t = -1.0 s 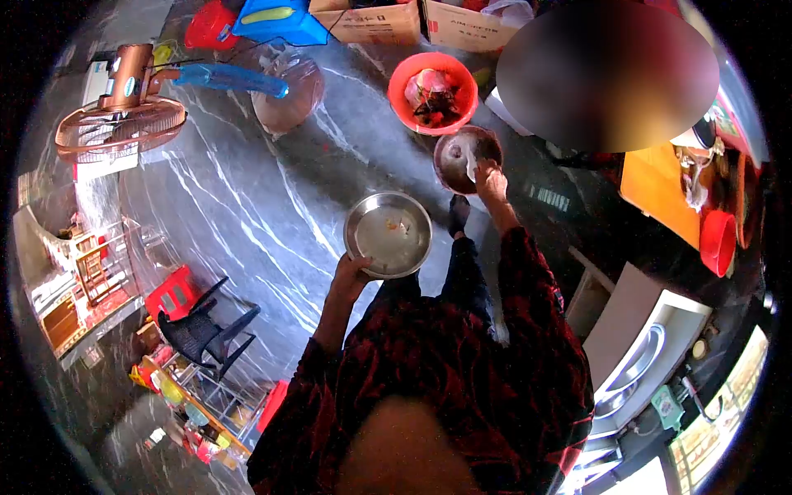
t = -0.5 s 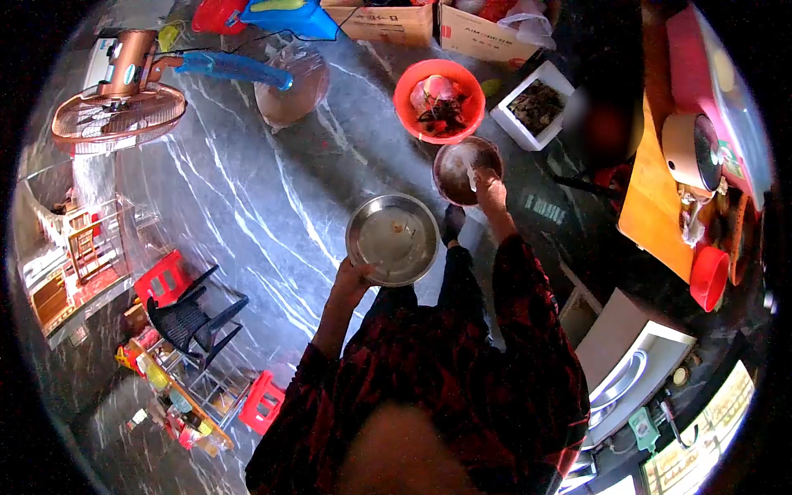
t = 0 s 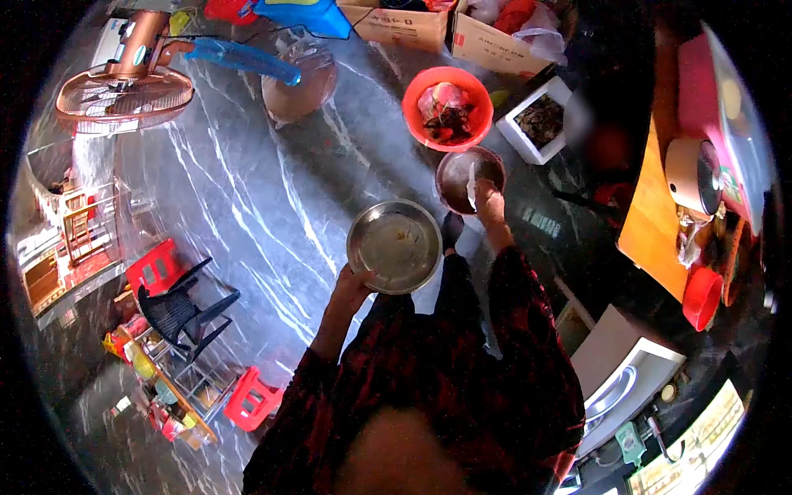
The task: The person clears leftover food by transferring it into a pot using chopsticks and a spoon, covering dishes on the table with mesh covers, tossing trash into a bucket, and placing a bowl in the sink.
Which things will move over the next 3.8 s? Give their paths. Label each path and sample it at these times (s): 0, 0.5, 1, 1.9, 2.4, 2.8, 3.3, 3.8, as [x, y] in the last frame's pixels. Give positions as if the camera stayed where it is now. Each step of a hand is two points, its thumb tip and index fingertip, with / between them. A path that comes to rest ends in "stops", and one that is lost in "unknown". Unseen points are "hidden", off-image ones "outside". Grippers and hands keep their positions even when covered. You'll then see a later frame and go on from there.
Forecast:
small steel bowl: [395, 246] [393, 244] [426, 231] [404, 223] [401, 236] [387, 249] [548, 379] [598, 424]
crumpled white tissue: [471, 188] [461, 122] [453, 116] stops
left hand: [371, 272]/[373, 252] [372, 272]/[372, 249] [394, 263]/[398, 233] [370, 263]/[373, 223] [370, 269]/[372, 239] [357, 270]/[364, 243] [515, 391]/[526, 367] [532, 397]/[532, 389]
right hand: [477, 188]/[478, 184] [462, 130]/[473, 111] [434, 228]/[436, 215] [427, 264]/[436, 259] [426, 270]/[436, 269] [461, 272]/[483, 261] [545, 403]/[545, 392] [590, 433]/[587, 432]

